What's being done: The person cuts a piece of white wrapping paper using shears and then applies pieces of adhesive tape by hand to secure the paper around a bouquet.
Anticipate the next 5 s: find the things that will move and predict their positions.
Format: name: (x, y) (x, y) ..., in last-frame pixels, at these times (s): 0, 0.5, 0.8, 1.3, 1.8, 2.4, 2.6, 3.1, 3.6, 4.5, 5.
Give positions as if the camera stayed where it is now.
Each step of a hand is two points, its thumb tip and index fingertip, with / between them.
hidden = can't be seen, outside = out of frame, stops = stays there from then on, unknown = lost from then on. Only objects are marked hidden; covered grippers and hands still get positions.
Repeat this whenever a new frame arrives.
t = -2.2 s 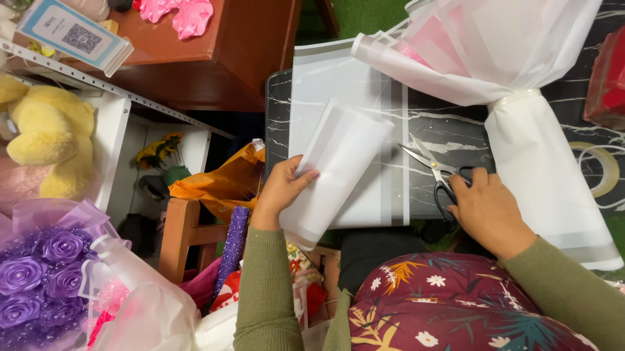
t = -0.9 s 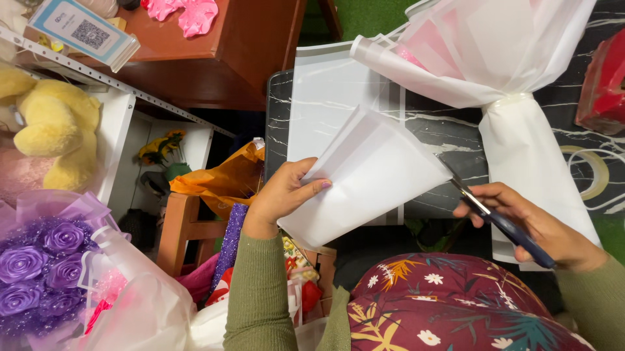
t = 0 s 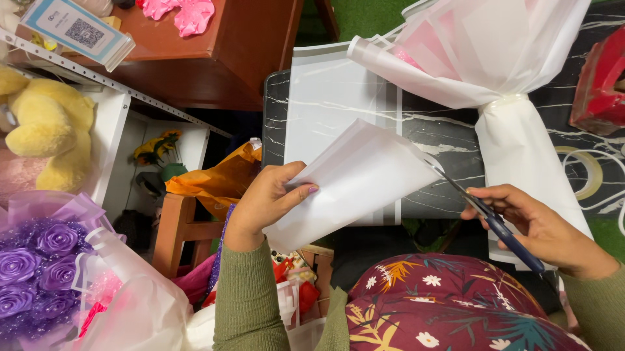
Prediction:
folded white wrapping paper piece: (352, 180) (355, 183) (356, 182) (364, 189) (366, 191) (368, 195) (369, 194) (369, 193) (367, 193) (374, 196) (374, 192)
dark-handled shears: (474, 202) (472, 200) (471, 198) (474, 202) (473, 201) (475, 199) (476, 200) (476, 202) (472, 202) (475, 204) (492, 207)
left hand: (315, 186)/(297, 192) (314, 187)/(296, 194) (315, 189)/(299, 196) (321, 193)/(301, 198) (322, 194)/(303, 200) (324, 197)/(302, 201) (324, 197)/(301, 202) (323, 199)/(297, 203) (323, 201)/(294, 204) (329, 202)/(303, 205) (329, 199)/(305, 204)
right hand: (491, 232)/(471, 196) (495, 227)/(474, 198) (493, 230)/(476, 198) (490, 231)/(474, 196) (490, 231)/(474, 197) (488, 229)/(476, 196) (491, 239)/(478, 195) (492, 239)/(477, 197) (487, 233)/(475, 200) (484, 237)/(474, 200) (505, 244)/(481, 200)

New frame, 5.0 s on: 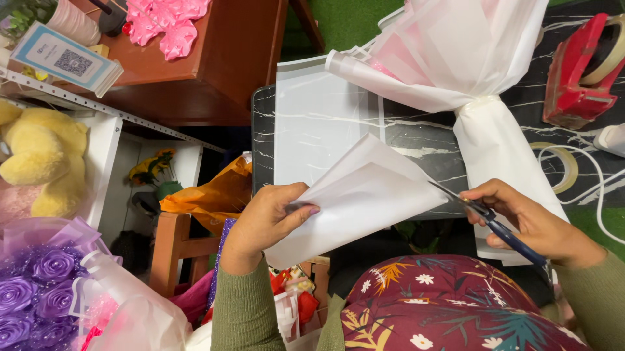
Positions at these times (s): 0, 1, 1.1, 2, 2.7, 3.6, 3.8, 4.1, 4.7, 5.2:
folded white wrapping paper piece: (357, 198) (360, 200) (361, 202) (369, 206) (373, 211) (350, 196) (329, 183) (321, 183) (336, 191) (339, 191)
dark-handled shears: (474, 205) (463, 206) (463, 205) (460, 205) (453, 199) (433, 176) (432, 170) (433, 167) (423, 189) (423, 189)
left hand: (314, 207)/(291, 214) (316, 211)/(294, 217) (317, 211)/(294, 216) (324, 213)/(300, 218) (330, 217)/(313, 222) (322, 204)/(322, 203) (308, 190)/(297, 194) (311, 185)/(304, 189) (331, 190)/(331, 192) (332, 195)/(334, 197)
right hand: (488, 241)/(463, 198) (474, 239)/(461, 200) (474, 238)/(461, 199) (466, 235)/(455, 197) (457, 233)/(449, 192) (433, 199)/(437, 177) (441, 192)/(447, 172) (443, 191)/(447, 168) (395, 169)/(390, 137) (383, 160)/(380, 156)

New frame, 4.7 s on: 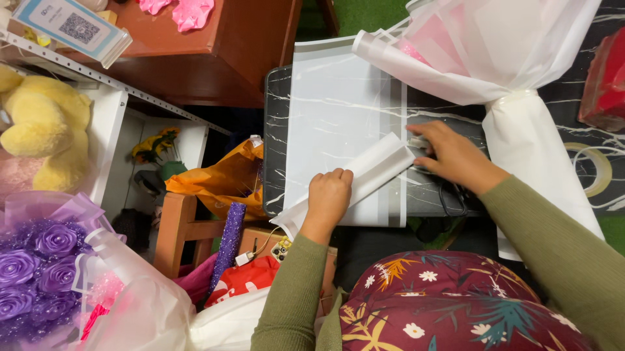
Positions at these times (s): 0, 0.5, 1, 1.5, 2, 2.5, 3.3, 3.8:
right hand: (415, 163)/(412, 130) (401, 153)/(398, 149) (401, 153)/(403, 150) (402, 152)/(403, 145) (406, 150)/(407, 135) (407, 153)/(405, 153) (390, 165)/(394, 161) (396, 176)/(400, 173)

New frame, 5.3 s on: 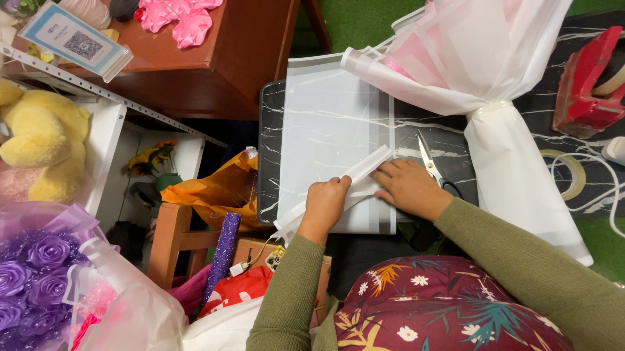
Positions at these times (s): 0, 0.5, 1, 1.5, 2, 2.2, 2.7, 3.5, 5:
left hand: (336, 190)/(344, 188) (355, 208)/(345, 187) (341, 178)/(345, 174) (346, 171)/(353, 164) (344, 175)/(346, 162) (343, 174)/(348, 159) (360, 183)/(366, 172) (367, 190)/(367, 171) (365, 194)/(367, 170)
right hand: (375, 195)/(374, 178) (381, 188)/(378, 183) (383, 188)/(378, 186) (382, 187)/(377, 186) (381, 188)/(377, 186) (382, 188)/(377, 186) (385, 186)/(377, 185) (388, 193)/(388, 187) (381, 176)/(373, 154)

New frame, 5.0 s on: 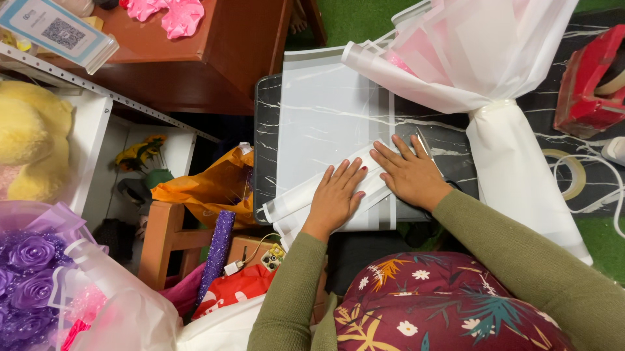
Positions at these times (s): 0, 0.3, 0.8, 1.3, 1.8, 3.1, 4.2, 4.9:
left hand: (364, 192)/(366, 169) (360, 208)/(346, 173) (325, 235)/(285, 192) (388, 194)/(367, 161) stops
right hand: (381, 174)/(373, 152) (381, 174)/(373, 152) (382, 175)/(372, 152) (382, 176)/(372, 152) (382, 175)/(372, 152) (381, 178)/(369, 155) (383, 151)/(380, 135) unknown

